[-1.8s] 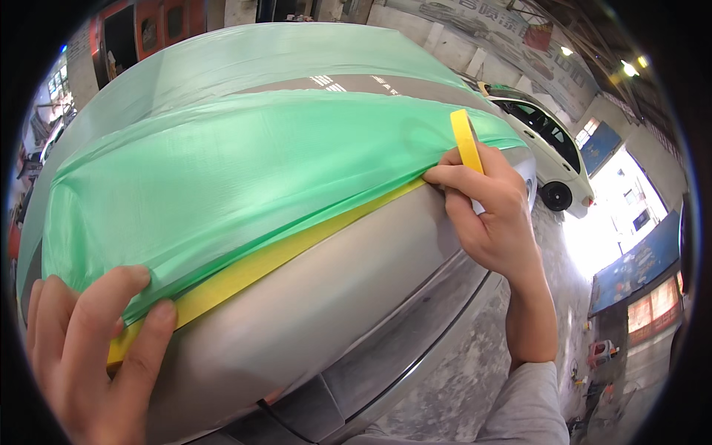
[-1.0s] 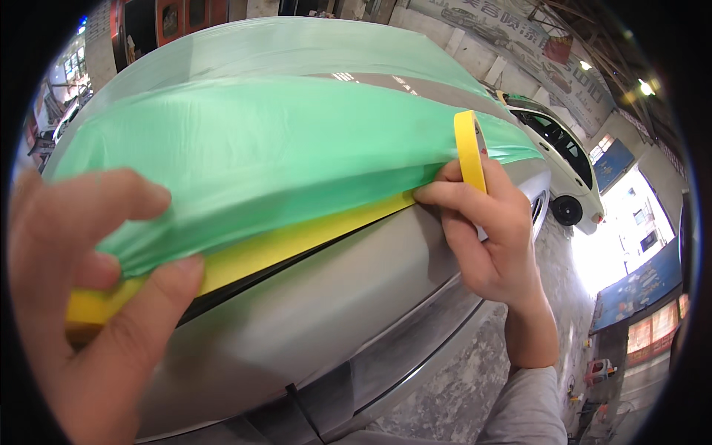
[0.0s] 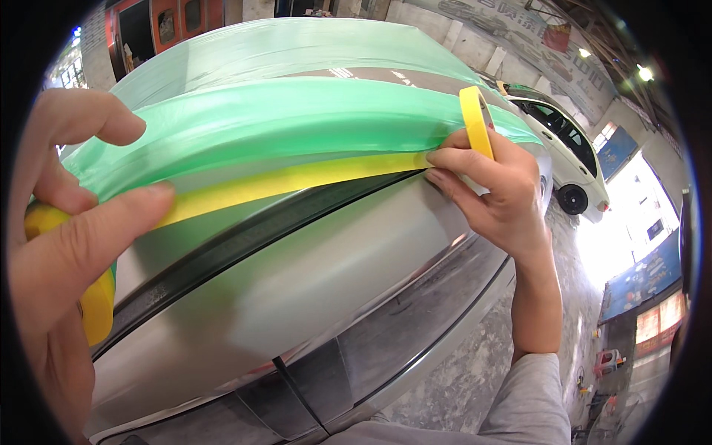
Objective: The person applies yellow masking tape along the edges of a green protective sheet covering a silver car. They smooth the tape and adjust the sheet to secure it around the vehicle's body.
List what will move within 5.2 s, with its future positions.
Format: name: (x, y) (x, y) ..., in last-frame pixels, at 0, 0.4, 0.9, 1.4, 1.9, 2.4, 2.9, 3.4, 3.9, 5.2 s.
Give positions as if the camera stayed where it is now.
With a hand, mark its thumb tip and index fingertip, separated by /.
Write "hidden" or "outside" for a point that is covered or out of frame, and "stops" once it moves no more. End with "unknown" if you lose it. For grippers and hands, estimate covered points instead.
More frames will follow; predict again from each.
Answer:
yellow masking tape roll: (478, 126) (470, 115) (454, 118) (470, 127) (479, 133) (480, 125) (384, 162) (411, 159) (399, 153) (342, 184)
green plastic masking sheet with yellow taped edge: (273, 133) (272, 142) (269, 166) (262, 168) (250, 170) (255, 164) (214, 179) (235, 180) (234, 179) (224, 198)
left hand: (117, 179)/(131, 146) (148, 272)/(161, 240) (161, 295)/(174, 264) (158, 306)/(165, 274) (164, 308)/(169, 270) (173, 310)/(177, 266) (177, 311)/(177, 269) (186, 297)/(184, 265) (185, 302)/(188, 271) (189, 312)/(197, 276)
right hand: (438, 175)/(434, 157) (445, 171)/(431, 156) (447, 180)/(429, 168) (472, 183)/(442, 170) (466, 183)/(448, 169) (479, 173)/(452, 161) (390, 233)/(327, 210) (409, 226)/(361, 203) (391, 233)/(348, 209) (345, 271)/(293, 242)

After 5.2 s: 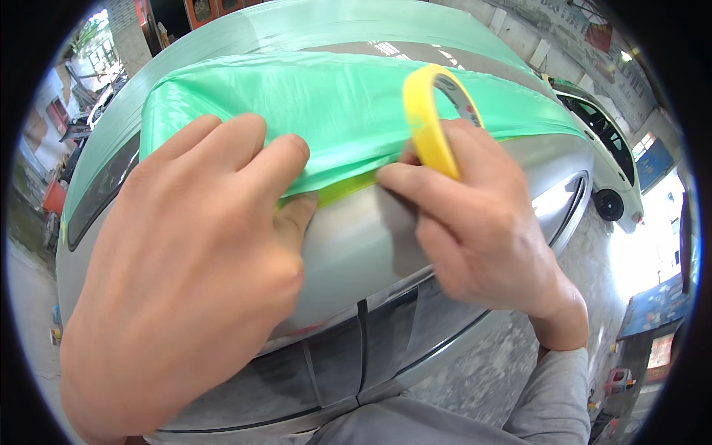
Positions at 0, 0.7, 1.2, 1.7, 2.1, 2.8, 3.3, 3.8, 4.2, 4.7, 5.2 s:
yellow masking tape roll: (443, 122) (393, 133) (398, 135) (355, 160) (314, 150) (283, 151) (269, 159) (265, 160) (218, 190) (122, 252) (107, 269)
green plastic masking sheet with yellow taped edge: (328, 117) (241, 146) (139, 207) (134, 209) (122, 217) (116, 221) (110, 226) (111, 228) (111, 235) (86, 253) (71, 279)
left hand: (267, 234)/(283, 195) (117, 239)/(164, 199) (95, 295)/(105, 280) (105, 315)/(110, 287) (105, 322)/(107, 291) (107, 324)/(110, 293) (97, 318)/(102, 294) (105, 328)/(105, 299) (107, 333)/(109, 303) (93, 324)/(104, 304) (69, 316)/(69, 317)
right hand: (436, 207)/(390, 172) (345, 233)/(339, 213) (366, 213)/(331, 179) (361, 235)/(323, 190) (335, 265)/(279, 216) (295, 287)/(241, 234) (285, 285)/(242, 242) (290, 297)/(238, 240) (252, 319)/(206, 256) (161, 345)/(123, 315) (148, 334)/(134, 304)

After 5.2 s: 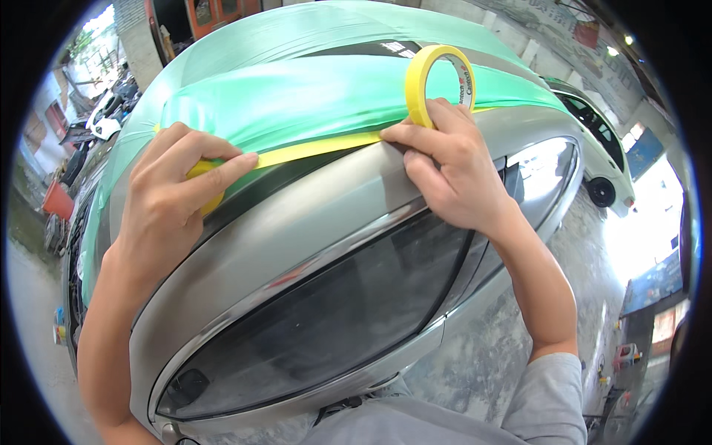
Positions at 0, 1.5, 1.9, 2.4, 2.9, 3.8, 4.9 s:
yellow masking tape roll: (441, 88) (427, 100) (377, 112) (452, 89) (300, 133) (366, 115) (291, 155)
green plastic masking sheet with yellow taped edge: (317, 100) (246, 137) (238, 138) (251, 134) (240, 139) (241, 142) (156, 213)
left hand: (208, 180)/(249, 157) (205, 244)/(220, 212) (207, 246)/(222, 214) (207, 240)/(221, 215) (203, 246)/(222, 216) (195, 237)/(223, 215) (128, 286)/(141, 276)
right hand: (415, 154)/(392, 137) (396, 166)/(373, 146) (349, 188)/(322, 163) (424, 143)/(401, 131) (281, 225)/(267, 205) (344, 188)/(320, 167) (284, 217)/(272, 192)

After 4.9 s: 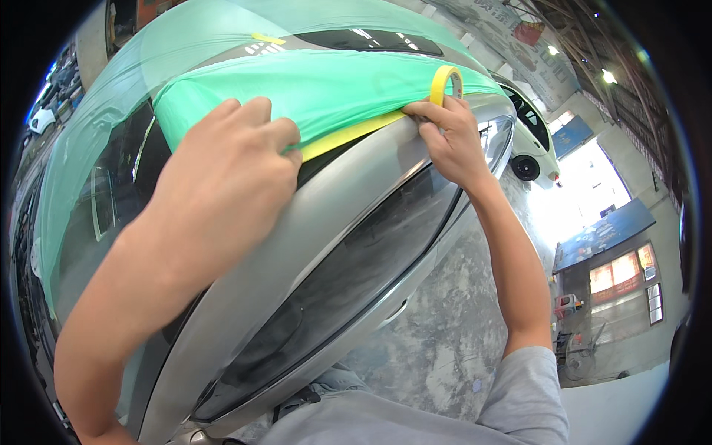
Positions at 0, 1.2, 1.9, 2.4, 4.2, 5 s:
yellow masking tape roll: (446, 91) (448, 93) (447, 94) (446, 93) (370, 112) (368, 111)
green plastic masking sheet with yellow taped edge: (311, 97) (294, 107) (297, 105) (293, 106) (255, 127) (211, 168)
left hand: (249, 172)/(282, 156) (268, 204)/(279, 176) (264, 207)/(275, 173) (264, 216)/(271, 184) (236, 216)/(259, 184) (205, 276)/(209, 244)
right hand: (427, 124)/(408, 110) (426, 123)/(410, 112) (424, 124)/(409, 111) (425, 123)/(409, 111) (348, 174)/(329, 163) (347, 166)/(331, 159)

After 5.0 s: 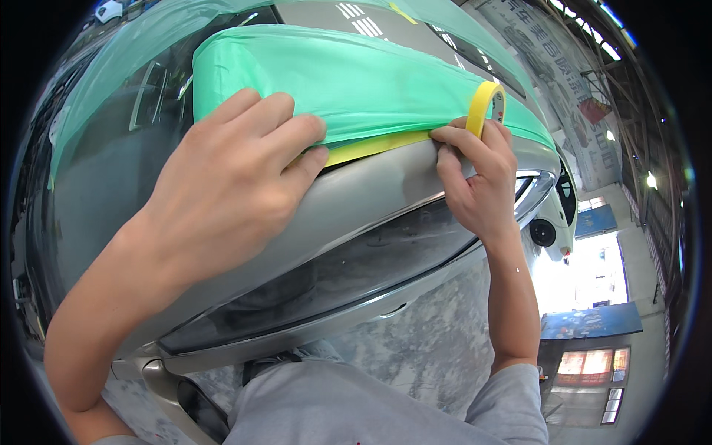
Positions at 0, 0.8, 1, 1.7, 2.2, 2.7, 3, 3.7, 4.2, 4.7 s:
yellow masking tape roll: (486, 113) (482, 113) (476, 114) (464, 107) (461, 109) (450, 113) (446, 114) (438, 112) (366, 112) (389, 122)
green plastic masking sheet with yellow taped edge: (339, 87) (330, 90) (325, 91) (364, 84) (338, 90) (319, 96) (319, 99) (355, 127) (291, 124) (204, 150)
left hand: (283, 182)/(306, 152) (276, 186)/(303, 157) (268, 189)/(292, 159) (280, 152)/(310, 134) (277, 182)/(298, 154) (286, 195)/(293, 174) (288, 192)/(297, 168) (279, 188)/(308, 162) (261, 152)/(281, 106) (169, 230)/(194, 209)
right hand: (449, 149)/(438, 136) (446, 151)/(436, 135) (442, 155)/(429, 138) (436, 153)/(416, 136) (430, 160)/(417, 140) (419, 172)/(403, 146) (420, 167)/(396, 146) (412, 169)/(382, 147) (337, 191)/(319, 171) (347, 176)/(336, 159)

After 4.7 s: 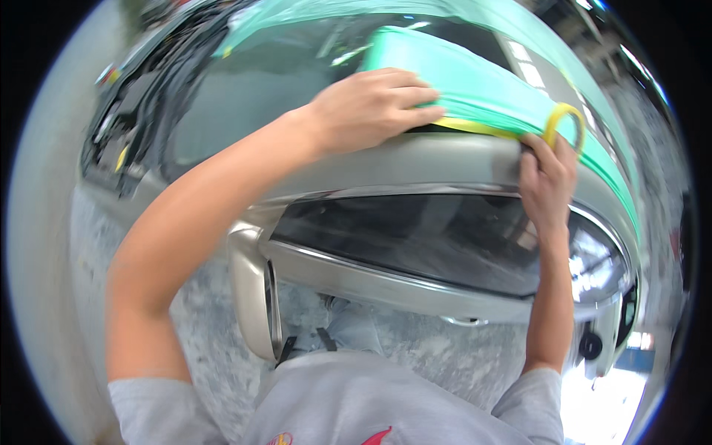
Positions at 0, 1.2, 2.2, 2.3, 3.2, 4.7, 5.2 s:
yellow masking tape roll: (564, 131) (569, 157) (569, 155) (569, 155) (481, 135) (484, 134) (456, 129)
green plastic masking sheet with yellow taped edge: (462, 83) (442, 87) (425, 93) (426, 94) (411, 82) (351, 101) (341, 92)
left hand: (403, 113)/(439, 110) (360, 117)/(395, 115) (371, 140)/(390, 130) (372, 141)/(390, 130) (352, 139)/(384, 127) (282, 161)/(304, 146) (267, 140)/(297, 126)
right hand: (531, 152)/(527, 140) (525, 158)/(529, 145) (507, 144)/(530, 149) (507, 144)/(530, 149) (436, 160)/(433, 138) (447, 169)/(440, 142) (427, 170)/(412, 137)

